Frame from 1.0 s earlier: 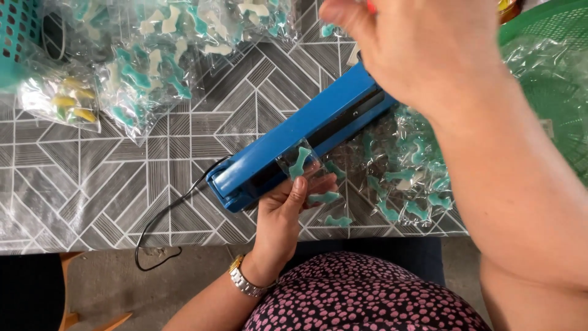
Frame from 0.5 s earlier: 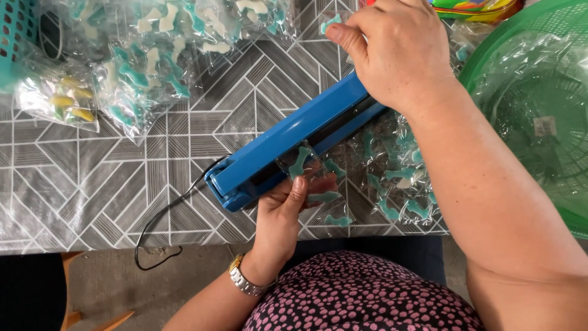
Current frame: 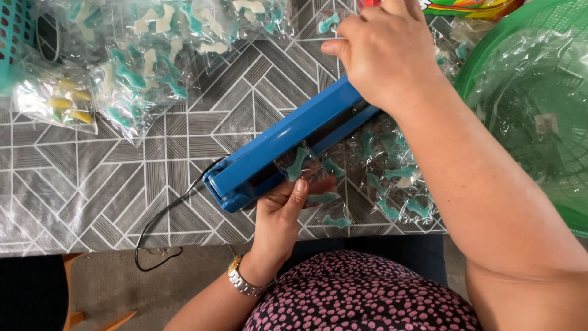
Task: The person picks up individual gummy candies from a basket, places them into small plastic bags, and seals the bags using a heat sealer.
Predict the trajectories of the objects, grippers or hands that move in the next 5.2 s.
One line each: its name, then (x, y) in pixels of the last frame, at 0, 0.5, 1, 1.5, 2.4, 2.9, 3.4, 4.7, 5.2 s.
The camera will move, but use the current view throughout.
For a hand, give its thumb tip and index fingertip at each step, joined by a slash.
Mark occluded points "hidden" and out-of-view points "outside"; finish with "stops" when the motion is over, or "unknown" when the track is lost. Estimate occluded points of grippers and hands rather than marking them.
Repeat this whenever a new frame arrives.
left hand: (305, 183)/(322, 174) (321, 192)/(325, 167) (322, 196)/(331, 177) (330, 223)/(329, 183) (306, 184)/(325, 166) (297, 175)/(325, 164) (298, 178)/(322, 164) (301, 188)/(315, 164) (303, 185)/(316, 180)
right hand: (325, 45)/(344, 34) (332, 48)/(335, 52) (330, 50)/(331, 47) (337, 43)/(330, 34) (339, 44)/(334, 38) (335, 39)/(339, 37) outside/(371, 15) (326, 137)/(307, 139) (309, 134)/(315, 129)

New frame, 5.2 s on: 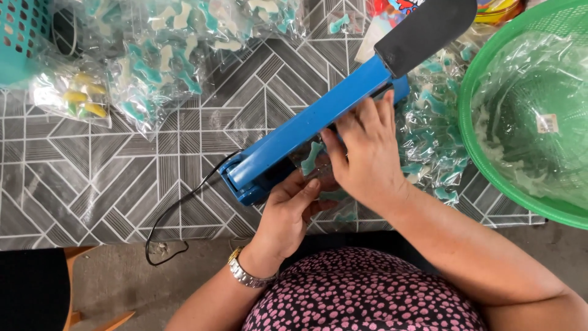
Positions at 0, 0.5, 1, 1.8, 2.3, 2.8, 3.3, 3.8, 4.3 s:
blue heat sealer: (318, 127) (318, 127) (318, 127) (318, 127) (318, 127) (315, 125) (247, 104) stops
clear plastic strip of teal gummies: (327, 181) (319, 175) (367, 206) (383, 198) (364, 191) (334, 198) (294, 189) (345, 186) (349, 182)
left hand: (317, 179)/(329, 175) (312, 173)/(325, 173) (345, 195)/(348, 181) (340, 194)/(341, 198) (265, 206)/(204, 141) (268, 194)/(208, 143) (225, 180)/(141, 145) (341, 194)/(345, 183) (348, 192)/(327, 146)
right hand: (325, 129)/(331, 124) (317, 141)/(314, 150) (378, 186)/(387, 168) (417, 196)/(429, 207) (369, 176)/(369, 139) (334, 180)/(353, 125) (288, 159)/(293, 109) (377, 176)/(390, 134) (571, 216)/(558, 197)

